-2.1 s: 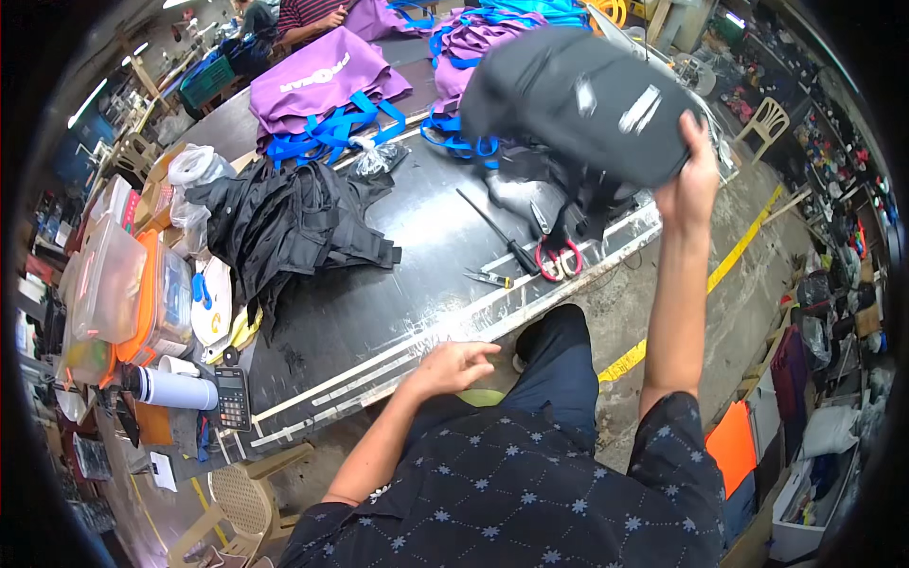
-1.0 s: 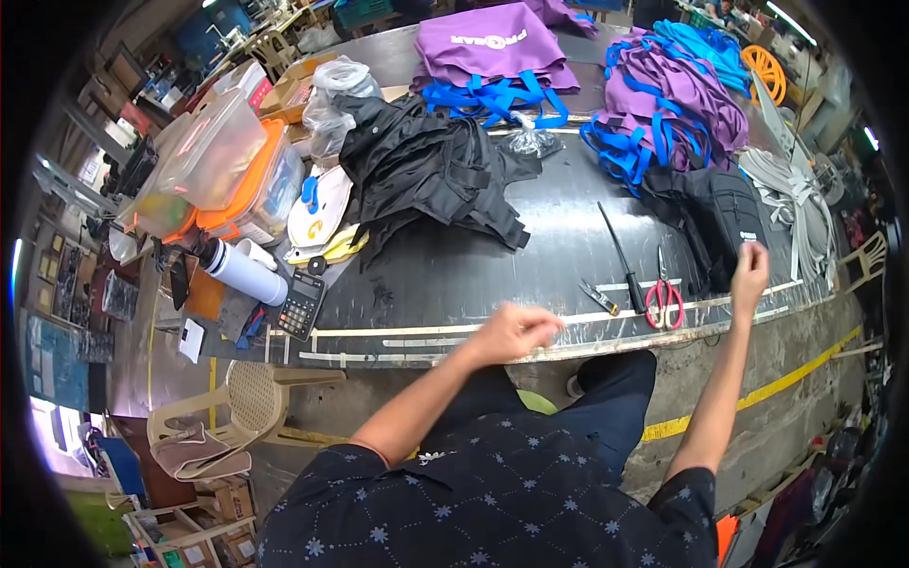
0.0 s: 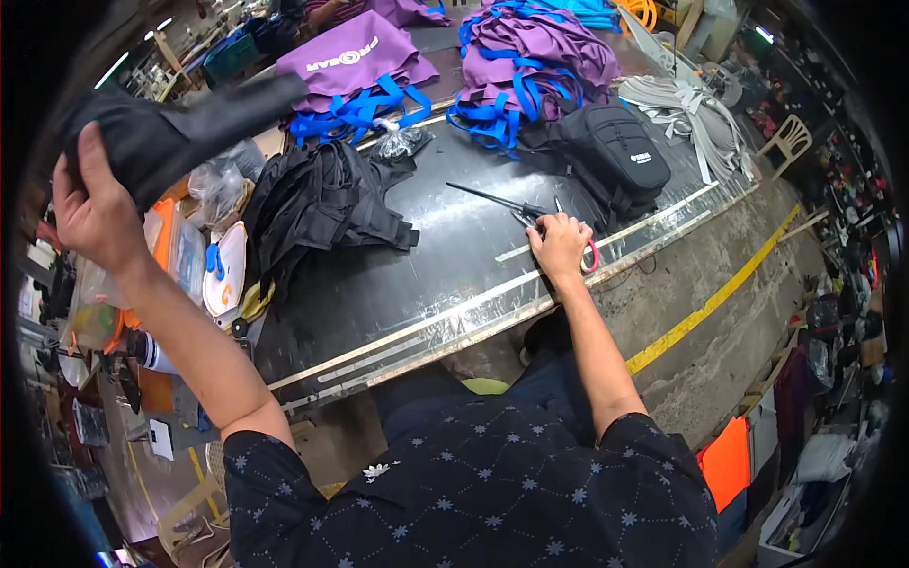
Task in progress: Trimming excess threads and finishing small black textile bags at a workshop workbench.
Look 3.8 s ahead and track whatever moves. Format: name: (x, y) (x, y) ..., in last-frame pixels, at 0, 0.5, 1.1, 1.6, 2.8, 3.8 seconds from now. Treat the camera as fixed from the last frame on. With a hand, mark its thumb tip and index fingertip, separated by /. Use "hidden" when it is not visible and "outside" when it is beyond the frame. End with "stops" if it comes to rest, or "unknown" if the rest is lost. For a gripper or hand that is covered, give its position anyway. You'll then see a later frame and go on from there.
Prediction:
plain black bag with side flaps: (163, 139) (431, 316) (434, 298) (440, 250) (443, 249) (447, 252)
red-handled scissors: (582, 244) (582, 244) (582, 244) (582, 244) (569, 238) (538, 326)
left hand: (91, 131)/(89, 128) (478, 272)/(469, 268) (485, 316)/(491, 312) (498, 260)/(494, 252) (521, 273)/(507, 249) (526, 281)/(516, 266)
right hand: (531, 228)/(542, 222) (497, 286)/(489, 274) (475, 282)/(464, 281) (502, 302)/(503, 314) (570, 251)/(586, 252) (516, 342)/(527, 341)

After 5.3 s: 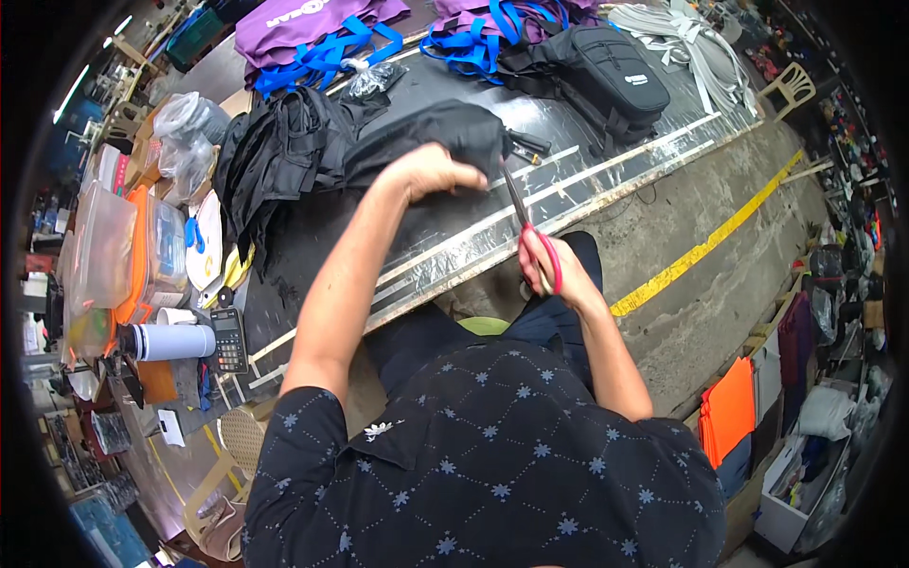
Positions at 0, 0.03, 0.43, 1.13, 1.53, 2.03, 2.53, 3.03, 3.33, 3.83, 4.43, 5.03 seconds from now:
plain black bag with side flaps: (430, 138) (432, 147) (408, 54) (443, 98) (435, 138) stops
red-handled scissors: (528, 230) (531, 239) (536, 252) (531, 285) (508, 274) (509, 275) (564, 191) (567, 167) stops
small thread snips: (525, 155) (525, 155) (525, 155) (525, 155) (525, 155) (525, 155) (525, 155) (531, 160) (535, 164) (484, 169) (453, 197) (489, 188)
left hand: (476, 170)/(482, 152) (475, 187)/(483, 166) (468, 92)/(488, 65) (502, 142)/(489, 139) (458, 216)/(467, 221) (468, 217)/(455, 215) (467, 204)/(448, 200) (464, 200)/(452, 199) (460, 210)/(451, 210) (462, 198)/(452, 198) (443, 205)/(440, 207) (445, 204)/(442, 206)
right hand: (523, 223)/(520, 254) (529, 236)/(525, 265) (540, 254)/(534, 277) (536, 289)/(535, 309) (517, 283)/(517, 305) (525, 278)/(528, 300) (567, 208)/(588, 203) (525, 163)/(526, 150) (548, 166)/(551, 164) (480, 175)/(489, 170) (471, 200)/(483, 189) (459, 192)/(472, 188)

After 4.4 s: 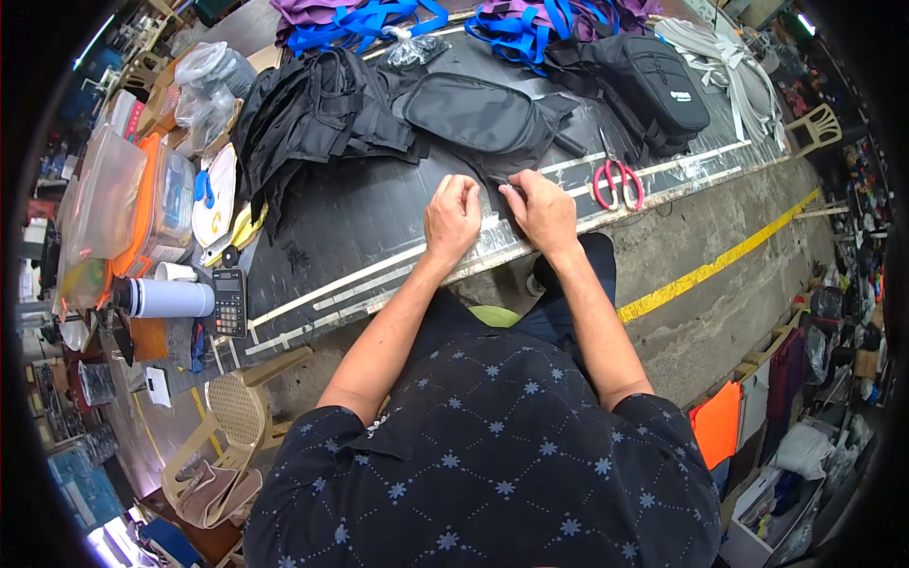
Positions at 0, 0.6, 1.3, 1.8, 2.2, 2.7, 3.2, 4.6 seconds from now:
plain black bag with side flaps: (477, 121) (477, 121) (477, 121) (477, 121) (477, 121) (484, 121) (478, 117) (476, 79)
red-handled scissors: (614, 170) (614, 170) (614, 170) (612, 169) (624, 172) (577, 241) (550, 153) (575, 129)
small thread snips: (500, 182) (538, 179) (580, 177) (586, 192) stops
left hand: (474, 188)/(471, 190) (477, 188)/(474, 189) (489, 210)/(477, 210) (500, 229)/(491, 230) (499, 193)/(478, 178) (499, 181)/(484, 160) (486, 191)/(475, 169) (492, 116)/(497, 117)
right hand: (505, 188)/(517, 179) (493, 178)/(507, 176) (571, 174)/(587, 171) (605, 179)/(624, 172) (621, 183)/(639, 185) (558, 255)/(567, 248) (523, 169)/(534, 160) (575, 143)/(584, 141)

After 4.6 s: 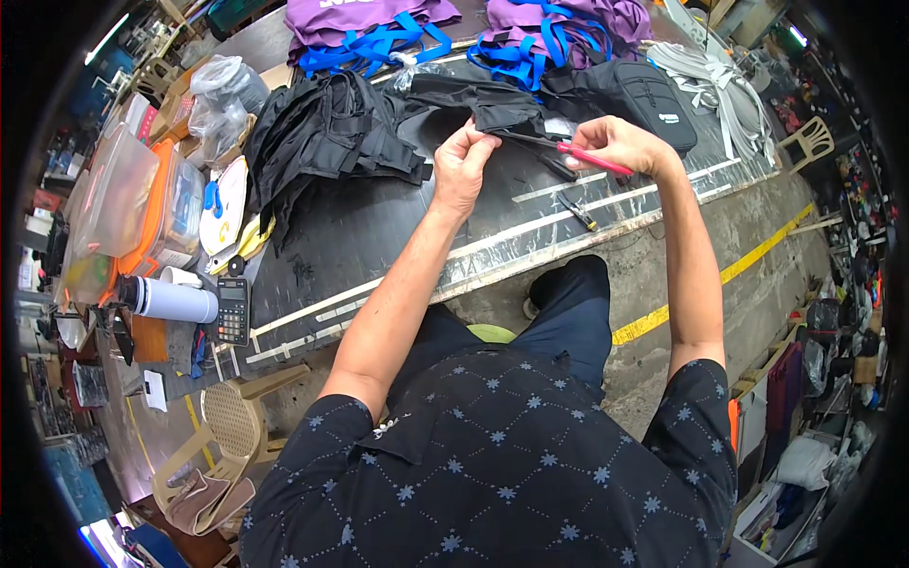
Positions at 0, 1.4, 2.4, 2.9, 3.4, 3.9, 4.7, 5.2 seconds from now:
plain black bag with side flaps: (476, 105) (470, 102) (480, 142) stops
red-handled scissors: (562, 148) (556, 133) (565, 246) (540, 274) (533, 275) (532, 272) (528, 272) (521, 259)
left hand: (490, 140)/(495, 141) (487, 140)/(487, 143) (480, 185)/(482, 191) (483, 240)/(479, 234) (484, 229)/(482, 229) (483, 225)/(480, 228) (488, 228)/(485, 236) (489, 228)/(485, 238)
right hand: (567, 165)/(576, 163) (562, 155)/(581, 144) (570, 274)/(566, 256) (532, 278)/(543, 298) (527, 279)/(537, 304) (524, 279)/(535, 301) (522, 269)/(525, 299) (513, 259)/(522, 288)

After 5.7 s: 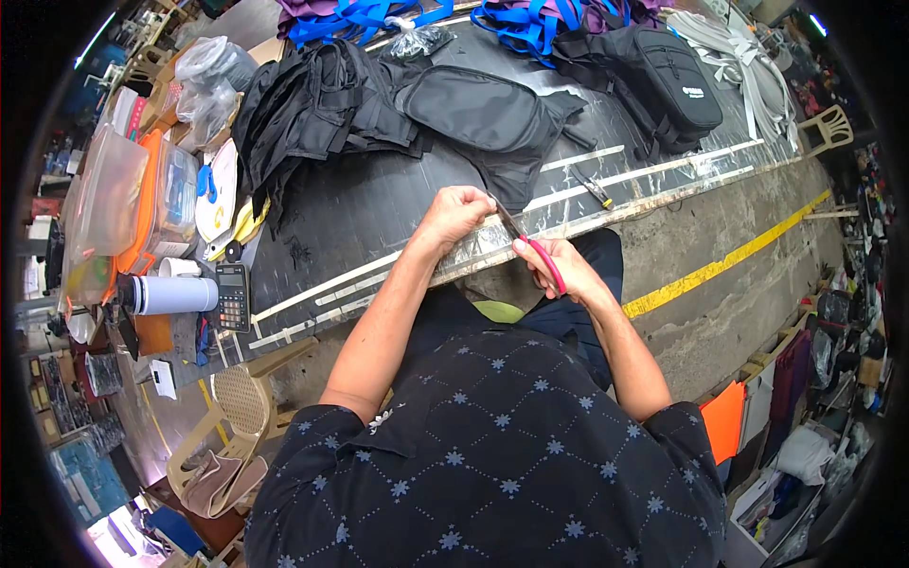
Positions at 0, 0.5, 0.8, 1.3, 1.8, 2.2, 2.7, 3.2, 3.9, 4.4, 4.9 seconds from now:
plain black bag with side flaps: (480, 116) (480, 116) (480, 116) (524, 86) (490, 136) (487, 142) (491, 135) (494, 138) (482, 135) (477, 120) (479, 146)
red-handled scissors: (525, 241) (575, 235) (584, 228) (622, 219) (627, 190) (573, 229) (575, 249) (565, 263) (560, 257) (556, 251) (551, 291)
left hand: (494, 204)/(492, 211) (348, 204)/(341, 214) (470, 188)/(457, 156) (516, 85)/(527, 78) (424, 162)/(446, 135) (502, 228)/(507, 255) (540, 207)/(534, 224) (546, 223)/(536, 235) (535, 212)/(524, 226) (502, 192)/(480, 194) (489, 242)/(487, 250)
right hand: (517, 239)/(532, 268) (566, 236)/(565, 256) (571, 233)/(570, 245) (602, 223)/(627, 232) (606, 199)/(625, 209) (547, 238)/(559, 239) (551, 254)/(557, 260) (550, 266)/(550, 279) (551, 254)/(549, 280) (555, 244)/(541, 271) (547, 298)/(552, 312)

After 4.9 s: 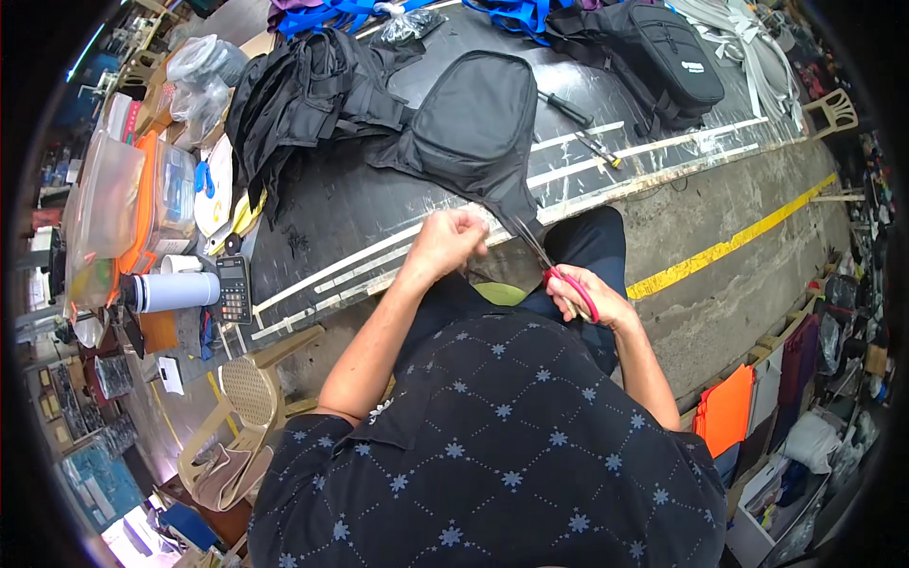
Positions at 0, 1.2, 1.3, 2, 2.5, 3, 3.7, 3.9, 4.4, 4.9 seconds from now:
plain black bag with side flaps: (473, 125) (473, 125) (473, 125) (473, 125) (473, 125) (466, 86) (611, 60) (588, 84) (547, 110) (499, 138)
red-handled scissors: (551, 271) (562, 251) (556, 249) (592, 231) (624, 134) (642, 152) stops
left hand: (486, 223)/(485, 231) (507, 236)/(508, 245) (507, 236)/(508, 245) (384, 209)/(385, 215) (385, 202)/(386, 198) (461, 199)/(456, 182) (508, 174)/(490, 134) (392, 208)/(360, 181) (320, 175)/(314, 190) (420, 159)/(413, 162)
right hand: (547, 279)/(554, 293) (549, 265)/(563, 278) (543, 264)/(558, 275) (578, 249)/(589, 242) (605, 143)/(617, 127) (502, 112)/(508, 95) (660, 114)/(639, 95) (648, 138)/(625, 116) (622, 149)/(595, 128) (528, 187)/(524, 167)

